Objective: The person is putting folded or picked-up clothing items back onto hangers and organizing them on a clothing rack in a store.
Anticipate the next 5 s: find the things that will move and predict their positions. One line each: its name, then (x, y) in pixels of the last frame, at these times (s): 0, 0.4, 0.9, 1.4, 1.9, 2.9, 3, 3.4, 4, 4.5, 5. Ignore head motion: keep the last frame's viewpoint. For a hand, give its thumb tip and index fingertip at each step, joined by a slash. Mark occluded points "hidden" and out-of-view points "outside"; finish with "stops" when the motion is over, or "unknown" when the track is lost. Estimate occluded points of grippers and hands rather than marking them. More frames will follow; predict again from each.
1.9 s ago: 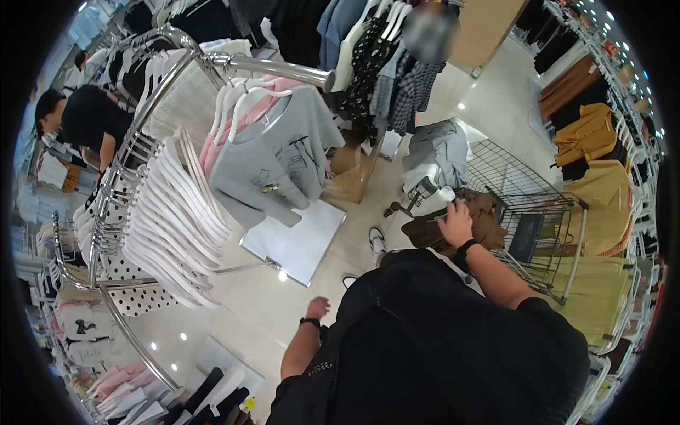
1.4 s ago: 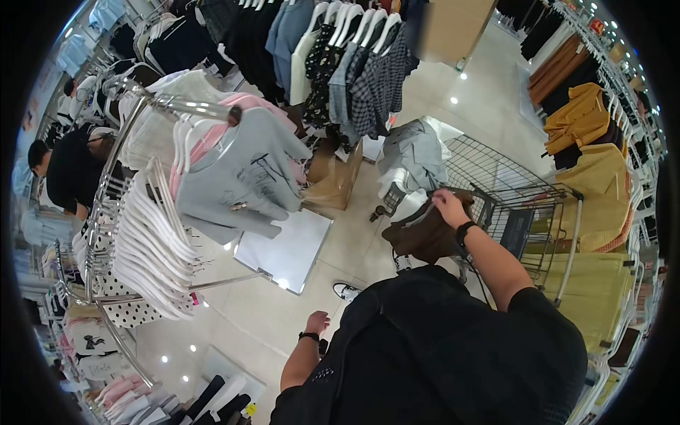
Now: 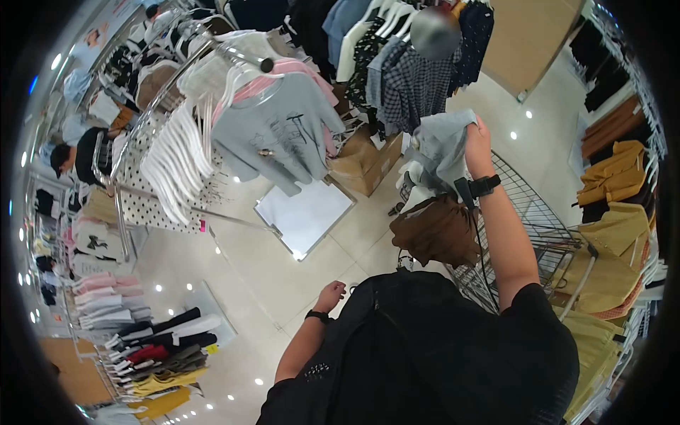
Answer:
gray printed long-sleeve shirt: (442, 149) (422, 179) (431, 216) (458, 217) (465, 245) (439, 247) (434, 250) (412, 280) (403, 265) (420, 274) (394, 264)
left hand: (342, 283)/(344, 284) (340, 298)/(343, 296) (350, 277)/(326, 256) (343, 301)/(347, 289) (381, 329)/(383, 330) (394, 294)/(390, 291) (429, 294)/(428, 286) (396, 308)/(403, 298) (326, 304)/(322, 303) (417, 279)/(409, 269) (363, 268)/(358, 268)
right hand: (466, 119)/(457, 110) (448, 150)/(432, 143) (488, 182)/(455, 166) (562, 153)/(548, 158) (541, 179)/(544, 194) (522, 194)/(522, 191) (495, 215)/(498, 200) (436, 273)/(419, 259) (478, 204)/(477, 203) (434, 283)/(434, 270) (449, 256)/(449, 251)

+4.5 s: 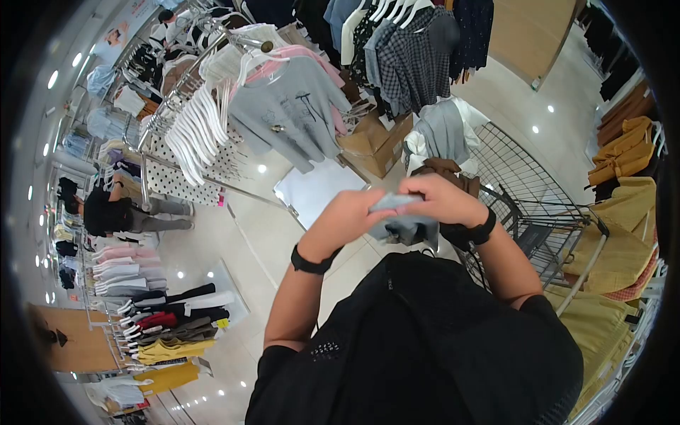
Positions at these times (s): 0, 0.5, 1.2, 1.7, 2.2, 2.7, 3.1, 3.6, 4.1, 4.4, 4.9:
gray printed long-sleeve shirt: (402, 220) (383, 209) (361, 278) (322, 282) (317, 280) (313, 250) (278, 229) (274, 245) (279, 294) (273, 291) (241, 252)
white plastic hanger: hidden hidden hidden hidden hidden hidden (213, 109) (212, 107) (224, 123) (277, 187) (230, 158)
left hand: (387, 212)/(380, 202) (333, 195)/(329, 195) (356, 277)/(356, 270) (300, 295)/(301, 289) (306, 304)/(310, 295) (290, 277)/(292, 270) (273, 254)/(274, 248) (270, 257)/(273, 257) (266, 282)/(271, 282) (261, 268)/(265, 269) (234, 244)/(243, 240)
right hand: (402, 213)/(402, 202) (431, 204)/(431, 200) (360, 271)/(355, 265) (340, 254)/(330, 251) (364, 263)/(358, 260) (341, 226)/(337, 225) (224, 122)/(228, 127) (212, 113)/(217, 117) (244, 152)/(244, 149) (289, 185)/(295, 189) (257, 153)/(251, 179)

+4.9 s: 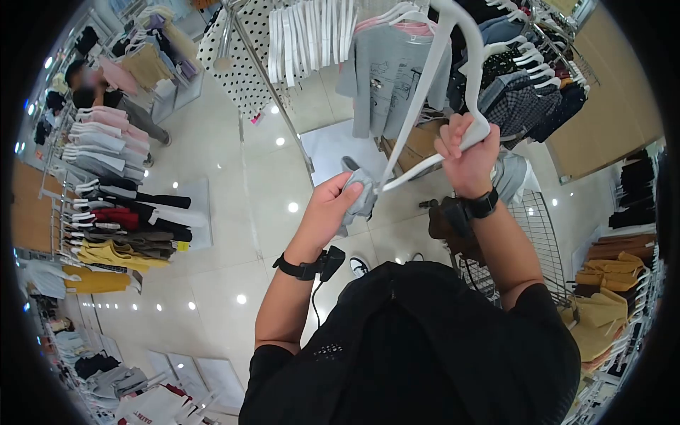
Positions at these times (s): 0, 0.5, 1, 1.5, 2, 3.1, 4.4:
gray printed long-sleeve shirt: (358, 194) (399, 214) (454, 228) (422, 230) (394, 209) (436, 88) (410, 83)
white plastic hanger: (452, 96) (458, 180) (501, 208) (479, 208) (403, 181) (447, 35) (424, 28)
white plastic hanger: hidden hidden hidden hidden hidden (358, 20) (346, 38)
left hand: (359, 181)/(366, 182) (422, 178)/(424, 182) (523, 188)/(520, 196) (459, 191)/(452, 194) (386, 198)/(377, 193) (358, 68)/(353, 58) (340, 86)/(340, 91)
right hand: (481, 116)/(464, 134) (498, 168)/(481, 180) (534, 188)/(520, 198) (473, 202)/(467, 209) (408, 171)/(411, 175) (459, 26)/(457, 40) (430, 77)/(431, 78)

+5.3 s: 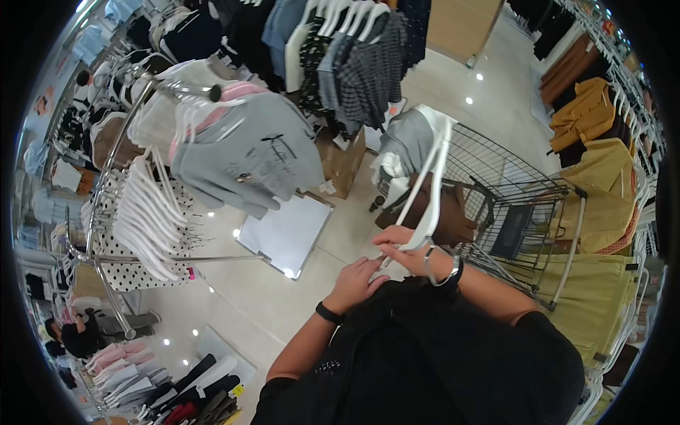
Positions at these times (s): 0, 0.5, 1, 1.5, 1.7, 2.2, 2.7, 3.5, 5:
gray printed long-sleeve shirt: (407, 141) (407, 141) (419, 142) (440, 124) (443, 140) (354, 252) (314, 339) (379, 287) (409, 303)
white plastic hanger: (425, 197) (488, 194) (474, 195) (480, 189) (470, 177) (422, 195) (394, 231) (350, 257) (395, 237)
left hand: (387, 273)/(382, 260) (433, 177)/(434, 174) (415, 141)/(411, 141) (420, 102)/(420, 93) (419, 114)/(425, 110) (335, 285)/(352, 297) (221, 366)/(227, 370) (366, 292)/(352, 268) (389, 324)/(387, 321)
right hand: (384, 246)/(378, 240) (472, 226)/(468, 223) (466, 233)/(466, 231) (469, 222)/(468, 220) (471, 202)/(465, 188) (417, 230)/(412, 220) (383, 294)/(384, 278) (384, 299)/(367, 281) (419, 265)/(421, 258)

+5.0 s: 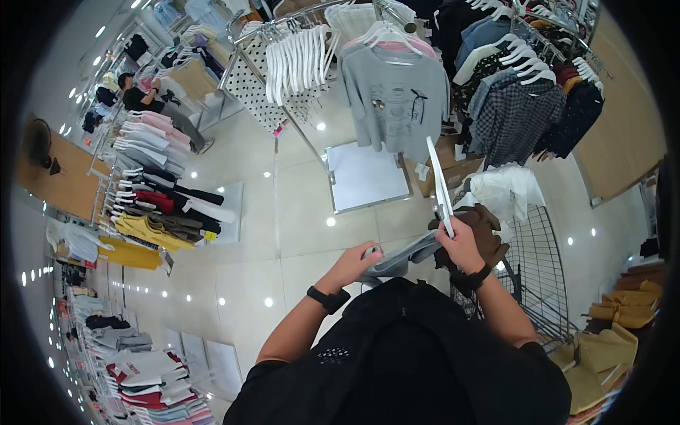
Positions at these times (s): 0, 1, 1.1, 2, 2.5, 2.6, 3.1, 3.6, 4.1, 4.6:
gray printed long-sleeve shirt: (402, 260) (262, 257) (258, 257) (360, 167) (393, 108) (393, 103) (341, 78) (253, 119) (224, 139) (236, 151)
white plastic hanger: (441, 191) (406, 197) (399, 199) (434, 163) (445, 144) (442, 136) (384, 136) (344, 170) (334, 184) (339, 191)
left hand: (377, 250)/(377, 250) (317, 243)/(322, 246) (314, 245)/(319, 248) (362, 197)/(368, 199) (377, 138)/(387, 141) (380, 134)/(388, 138) (347, 123)/(354, 128) (300, 151)/(306, 153) (266, 150)/(268, 156) (277, 173)/(278, 174)
right hand: (437, 232)/(442, 230) (385, 235)/(392, 234) (380, 238)/(387, 237) (427, 190)/(433, 189) (457, 144)/(457, 140) (471, 130)/(461, 132) (429, 108)/(415, 123) (373, 140)/(361, 157) (358, 158)/(350, 172) (328, 173)/(332, 178)

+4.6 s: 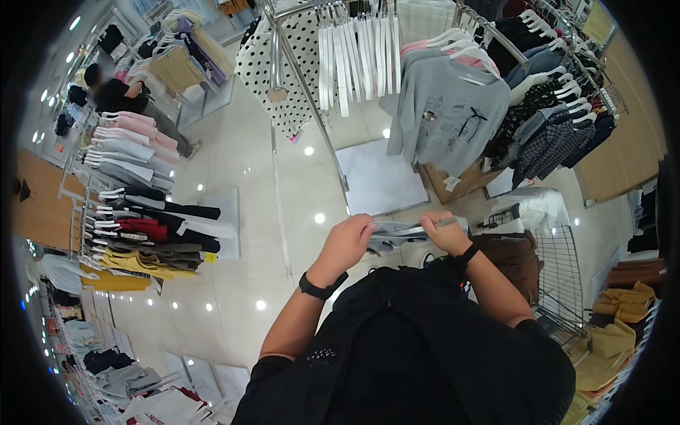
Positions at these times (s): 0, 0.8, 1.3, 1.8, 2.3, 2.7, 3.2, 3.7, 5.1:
gray printed long-sleeve shirt: (398, 236) (466, 226) (533, 113) (528, 60) (495, 37) (422, 27) stops
white plastic hanger: (416, 228) (452, 213) (523, 131) (491, 72) (481, 65) stops
white plastic hanger: hidden hidden (394, 57) (394, 57) (394, 57) (394, 57) (411, 53) (468, 117) (521, 273)
left hand: (372, 224)/(371, 223) (425, 221)/(426, 211) (410, 187)/(410, 184) (369, 245)/(370, 247) (375, 259)/(375, 260) (338, 228)/(342, 230) (348, 215)/(350, 216) (342, 227)/(344, 226) (558, 214)/(561, 213)
right hand: (424, 217)/(424, 221) (458, 209)/(459, 209) (531, 122)/(534, 138) (499, 67)/(498, 67) (485, 57)/(483, 55) (448, 86)/(450, 85) (405, 52)/(404, 50) (476, 162)/(477, 161) (534, 287)/(529, 292)

